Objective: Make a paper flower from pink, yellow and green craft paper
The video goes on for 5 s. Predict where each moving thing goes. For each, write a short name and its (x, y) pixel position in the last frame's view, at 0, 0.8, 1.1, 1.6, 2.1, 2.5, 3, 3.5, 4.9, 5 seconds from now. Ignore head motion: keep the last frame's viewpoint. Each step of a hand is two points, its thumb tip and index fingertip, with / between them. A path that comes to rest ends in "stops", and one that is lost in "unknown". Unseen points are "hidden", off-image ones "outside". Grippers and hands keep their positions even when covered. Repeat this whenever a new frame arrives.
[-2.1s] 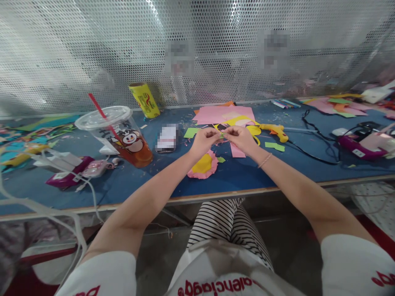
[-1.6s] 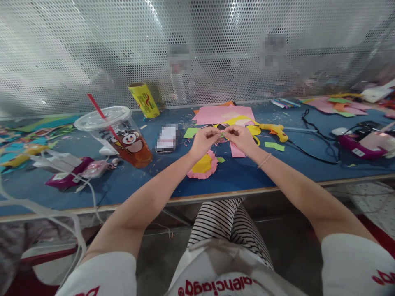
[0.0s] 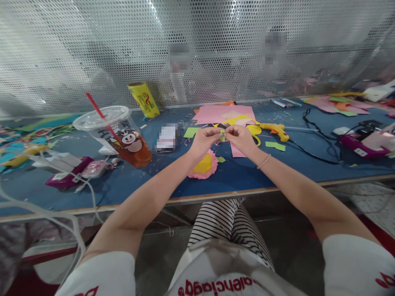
left hand: (225, 135)/(224, 132) (223, 140)/(217, 138) (223, 137)/(217, 134) (224, 137)/(221, 134) (225, 136)/(222, 135) (223, 136)/(221, 135) (225, 137)/(220, 137) (225, 140)/(222, 140) (224, 138)/(220, 134) (224, 139)/(221, 134)

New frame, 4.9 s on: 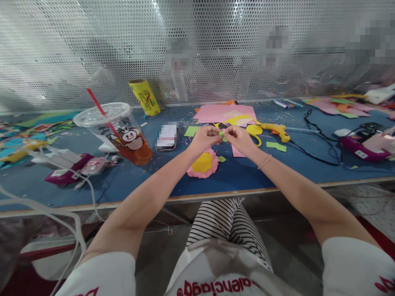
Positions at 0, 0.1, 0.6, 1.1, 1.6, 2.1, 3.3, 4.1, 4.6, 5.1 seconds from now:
left hand: (226, 138)/(222, 134) (225, 138)/(222, 133) (225, 137)/(220, 133) (222, 136)/(220, 131) (224, 136)/(221, 131) (223, 136)/(223, 133) (222, 136)/(221, 132) (222, 135)/(218, 131) (221, 134)/(218, 132) (218, 133)/(218, 131)
right hand: (224, 135)/(226, 137) (224, 135)/(226, 137) (222, 136)/(222, 135) (221, 136)/(222, 136) (221, 136)/(224, 135) (222, 136)/(222, 137) (221, 141)/(222, 138) (226, 133)/(222, 130) (221, 137)/(219, 132) (229, 136)/(226, 133)

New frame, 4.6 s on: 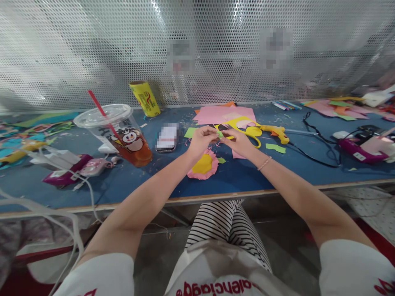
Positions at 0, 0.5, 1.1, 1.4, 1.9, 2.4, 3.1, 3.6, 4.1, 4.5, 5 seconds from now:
pink and yellow paper flower: (202, 165) (202, 165) (202, 165) (202, 165) (202, 165) (202, 164) (217, 145) (215, 146) (215, 148) (214, 163) (215, 163)
small green paper leaf: (220, 135) (219, 137) (219, 137) (222, 140) (226, 137) (226, 135) (226, 127) (228, 131) (226, 131) (226, 138) (226, 141)
left hand: (220, 135)/(218, 134) (218, 134)/(218, 133) (218, 134)/(217, 133) (220, 138)/(219, 136) (217, 143)/(218, 139) (205, 152)/(209, 151) (209, 136)/(206, 132) (213, 135)/(210, 135) (215, 137)/(212, 135) (219, 151)/(216, 146) (220, 151)/(218, 147)
right hand: (221, 138)/(219, 134) (228, 138)/(226, 135) (227, 133)/(226, 133) (223, 138)/(222, 138) (223, 145)/(222, 139) (224, 140)/(223, 140) (229, 133)/(228, 133) (227, 134)/(225, 134) (227, 134)/(224, 134) (228, 136)/(225, 135) (226, 141)/(226, 140)

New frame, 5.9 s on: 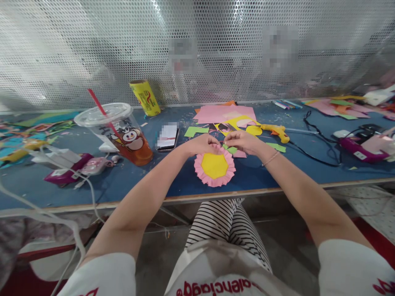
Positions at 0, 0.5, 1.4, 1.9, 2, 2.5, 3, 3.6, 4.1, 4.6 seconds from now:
yellow hot glue gun: (275, 129) (274, 129) (274, 129) (267, 114) (266, 110) (237, 129) (235, 132) (236, 131) (237, 130) (271, 126)
pink and yellow paper flower: (214, 165) (211, 147) (210, 141) (212, 149) stops
small green paper leaf: (225, 146) (218, 140) (226, 151) (212, 144) (212, 144) (208, 140) (209, 140) (209, 140) (209, 141) (216, 140)
left hand: (221, 154)/(220, 151) (216, 139)/(219, 140) (226, 154)/(219, 154) (212, 138)/(211, 145) (209, 138)/(210, 143) (210, 137)/(211, 140) (211, 138)/(211, 141) (212, 138)/(211, 141) (211, 138)/(211, 142) (216, 139)/(217, 142)
right hand: (225, 143)/(225, 143) (274, 138)/(283, 138) (271, 134)/(275, 136) unknown

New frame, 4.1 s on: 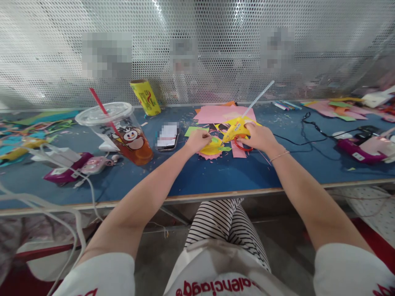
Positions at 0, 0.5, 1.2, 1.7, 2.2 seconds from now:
yellow hot glue gun: (238, 130) (271, 127) (276, 129) stops
small green paper leaf: (209, 141) (216, 140) (225, 139) stops
left hand: (211, 138)/(211, 142) (216, 139)/(217, 142) (223, 143)/(222, 138) (216, 157)/(215, 150) (220, 155)/(211, 154)
right hand: (238, 140)/(244, 129) (269, 129)/(274, 123) (225, 141)/(222, 139) (228, 138)/(228, 134) (227, 136)/(230, 136)

